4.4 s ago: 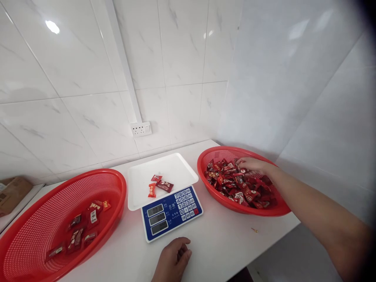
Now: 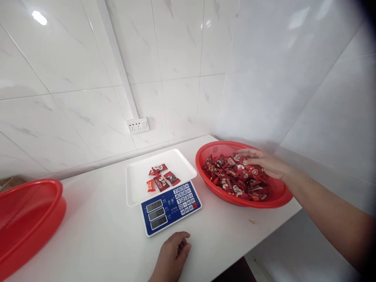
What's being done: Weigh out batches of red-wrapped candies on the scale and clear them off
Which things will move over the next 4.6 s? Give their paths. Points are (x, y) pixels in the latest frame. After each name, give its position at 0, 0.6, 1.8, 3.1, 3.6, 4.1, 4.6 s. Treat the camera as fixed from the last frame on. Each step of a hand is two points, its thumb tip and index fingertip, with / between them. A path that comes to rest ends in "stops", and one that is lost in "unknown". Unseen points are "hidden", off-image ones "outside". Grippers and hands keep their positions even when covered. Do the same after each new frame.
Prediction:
large red patterned candy packet: (251, 168) (187, 246) (187, 241) (186, 263) (185, 258) (168, 182) (168, 182)
left hand: (187, 244)/(191, 237) (186, 246)/(182, 226) (159, 198)/(158, 191) (185, 264)/(183, 266) (181, 255)/(180, 257) (154, 188)/(146, 178) (182, 261)/(185, 258)
right hand: (243, 161)/(236, 154) (181, 237)/(174, 232) (185, 246)/(179, 239) (182, 277)/(185, 281) (183, 268)/(185, 277) (184, 263)/(180, 266) (181, 265)/(187, 278)

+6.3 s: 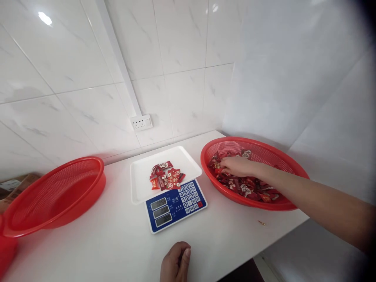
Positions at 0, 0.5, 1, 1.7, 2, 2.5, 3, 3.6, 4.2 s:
red plastic basket: (56, 196) (56, 196) (56, 196) (56, 196) (64, 191) (78, 197) (85, 203) (83, 207) (83, 207)
orange-red candy: (220, 170) (167, 171) (167, 178) stops
left hand: (187, 247)/(191, 252) (186, 249)/(190, 253) (189, 255)/(194, 255) (87, 212)/(70, 204) (90, 209)/(77, 201) (106, 213)/(101, 205) (126, 212)/(123, 201) (155, 181)/(157, 166) (135, 178)/(143, 170)
right hand: (223, 170)/(227, 174) (175, 168)/(173, 167) (187, 246)/(200, 255) (187, 244)/(192, 253) (187, 243)/(192, 253) (188, 243)/(193, 254) stops

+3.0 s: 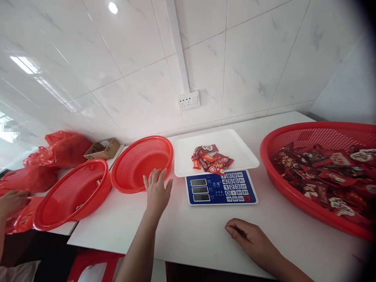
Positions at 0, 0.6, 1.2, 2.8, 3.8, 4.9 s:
dark red candy with white label: (209, 148) (209, 148) (209, 148) hidden (159, 170) (159, 170)
large red patterned candy packet: (218, 163) (218, 163) (218, 163) (218, 163) (224, 163) (206, 168)
left hand: (170, 179)/(168, 169) (196, 160)/(200, 146) (178, 153)/(186, 147) unknown

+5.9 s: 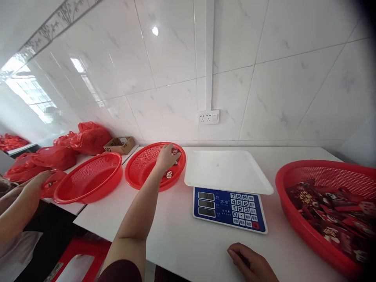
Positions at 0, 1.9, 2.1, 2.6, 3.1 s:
left hand: (179, 153)/(177, 151) (241, 255)/(246, 259) (241, 255)/(246, 259) (238, 256)/(246, 259) (238, 256)/(247, 259)
right hand: (229, 249)/(230, 259) (350, 240)/(347, 213) (334, 226)/(337, 216) (358, 223)/(348, 206) unknown

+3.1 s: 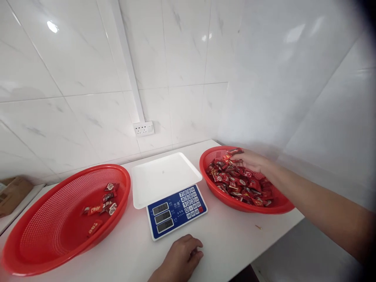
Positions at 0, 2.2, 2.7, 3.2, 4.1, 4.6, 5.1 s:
red and white candy packet: hidden hidden (251, 173) (226, 173) (177, 172) (184, 180) (184, 180)

